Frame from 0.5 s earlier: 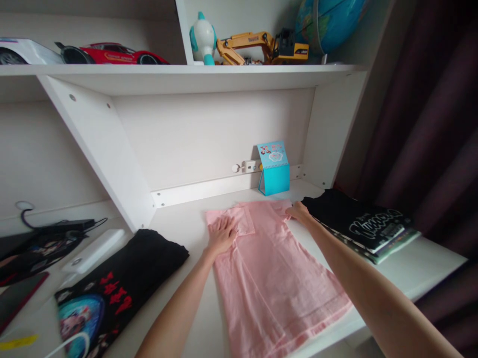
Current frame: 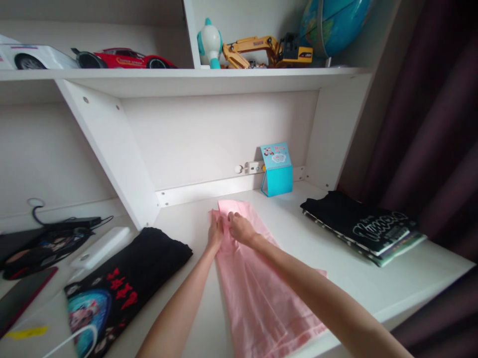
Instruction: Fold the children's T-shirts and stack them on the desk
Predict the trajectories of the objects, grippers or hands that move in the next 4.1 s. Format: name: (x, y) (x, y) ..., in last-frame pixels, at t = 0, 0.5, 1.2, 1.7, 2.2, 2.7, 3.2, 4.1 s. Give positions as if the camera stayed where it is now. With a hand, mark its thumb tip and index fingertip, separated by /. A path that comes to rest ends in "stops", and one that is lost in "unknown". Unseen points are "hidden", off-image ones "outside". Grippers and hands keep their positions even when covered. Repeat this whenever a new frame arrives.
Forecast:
pink T-shirt with black lettering: (258, 273) (258, 273) (258, 271) (251, 267) (250, 267) (256, 268) (257, 276) (264, 302)
right hand: (235, 227)/(230, 219) (312, 298)/(300, 288) (242, 225)/(240, 214) (238, 218)/(241, 209) (238, 214)/(242, 207) (243, 222)/(244, 212) (310, 343)/(288, 290) (334, 305)/(311, 305)

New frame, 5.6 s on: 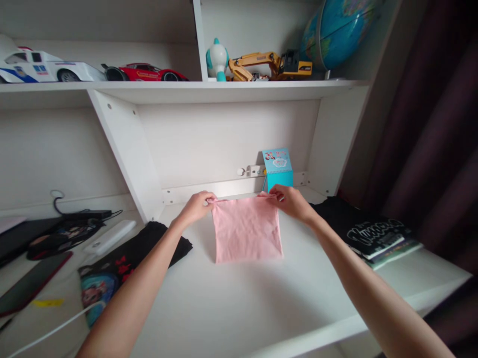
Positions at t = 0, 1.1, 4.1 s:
pink T-shirt with black lettering: (247, 229) (257, 256) (357, 220)
left hand: (214, 206)/(217, 205) (246, 254)/(239, 236) (183, 248)/(189, 243)
right hand: (269, 203)/(268, 202) (269, 260)/(268, 242) (332, 219)/(332, 211)

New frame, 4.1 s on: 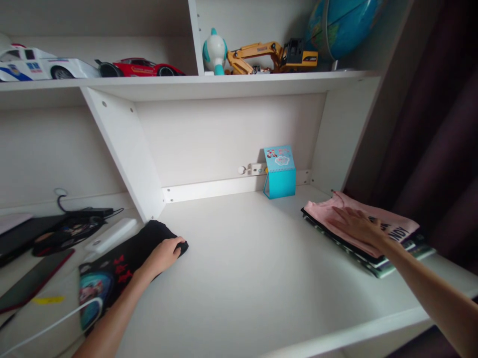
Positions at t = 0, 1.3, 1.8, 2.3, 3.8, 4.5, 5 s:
black T-shirt with red and blue cartoon print: (127, 266) (248, 290) (244, 294) (239, 298) (236, 268) (228, 262) (229, 264)
left hand: (180, 248)/(186, 244) (193, 282)/(182, 297) unknown

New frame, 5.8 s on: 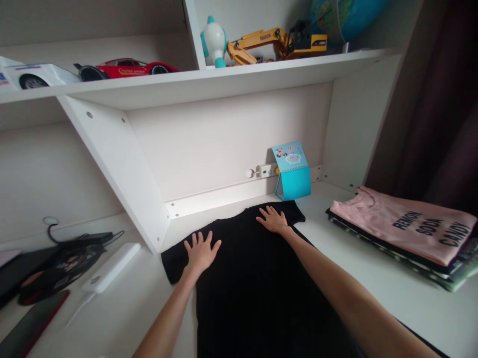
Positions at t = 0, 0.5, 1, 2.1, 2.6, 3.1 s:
black T-shirt with red and blue cartoon print: (258, 283) (261, 283) (270, 303) (264, 291) (263, 293) (290, 303)
right hand: (257, 217)/(261, 209) (270, 244)/(270, 227) (316, 296)/(306, 261) unknown

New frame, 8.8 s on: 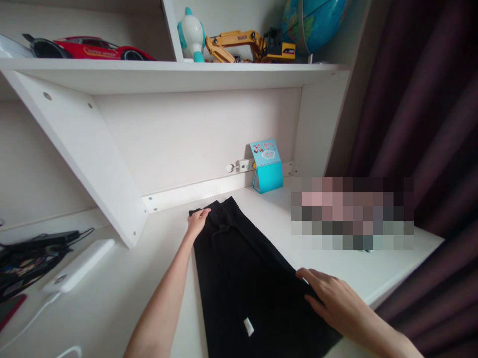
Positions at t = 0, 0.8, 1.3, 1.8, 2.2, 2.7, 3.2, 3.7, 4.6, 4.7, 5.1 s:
black T-shirt with red and blue cartoon print: (250, 278) (249, 283) (246, 282) (247, 281) (244, 269) (240, 269) (244, 273) (252, 296) (262, 303) (263, 305) (243, 259)
left hand: (209, 209)/(212, 211) (216, 217)/(213, 211) (212, 216)/(207, 209) (210, 221)/(206, 213) (228, 222)/(220, 214) unknown
right hand: (313, 298)/(296, 282) (357, 339)/(313, 315) outside/(297, 328) (272, 288)/(261, 261) (230, 221)/(229, 210) (227, 209)/(233, 201) (304, 341)/(283, 300) outside/(302, 333) unknown

